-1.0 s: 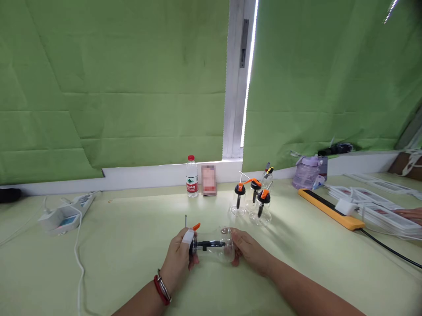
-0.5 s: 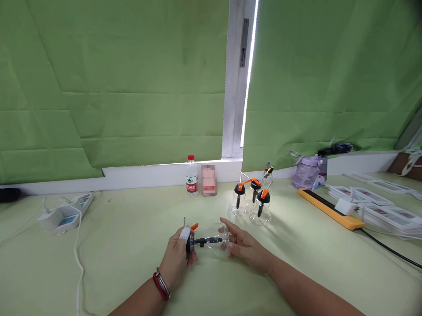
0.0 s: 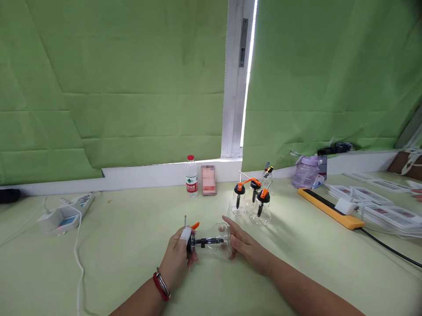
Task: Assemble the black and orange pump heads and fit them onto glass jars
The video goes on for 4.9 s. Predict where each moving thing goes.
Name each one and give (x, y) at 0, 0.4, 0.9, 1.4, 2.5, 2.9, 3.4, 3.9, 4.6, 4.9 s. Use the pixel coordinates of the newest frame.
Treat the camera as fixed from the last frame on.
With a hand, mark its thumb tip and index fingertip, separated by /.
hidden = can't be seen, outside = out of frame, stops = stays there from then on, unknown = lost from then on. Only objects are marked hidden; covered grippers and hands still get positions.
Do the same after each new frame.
glass jar with black and orange pump head: (210, 241) (210, 243) (209, 240) (210, 241) (211, 243) (209, 241) (211, 244) (212, 246) (205, 247) (198, 274)
left hand: (191, 227)/(197, 236) (190, 229)/(198, 237) (190, 227)/(196, 235) (190, 228)/(197, 235) (191, 229)/(199, 234) (188, 227)/(196, 231) (194, 229)/(199, 230) (195, 229)/(200, 231) (192, 227)/(194, 234) (197, 235)/(200, 237)
right hand: (230, 236)/(222, 220) (229, 238)/(220, 227) (229, 249)/(223, 219) (230, 237)/(220, 226) (229, 234)/(217, 229) (228, 249)/(223, 217) (227, 238)/(219, 231) (227, 236)/(222, 240) (224, 260)/(219, 238) (229, 227)/(222, 242)

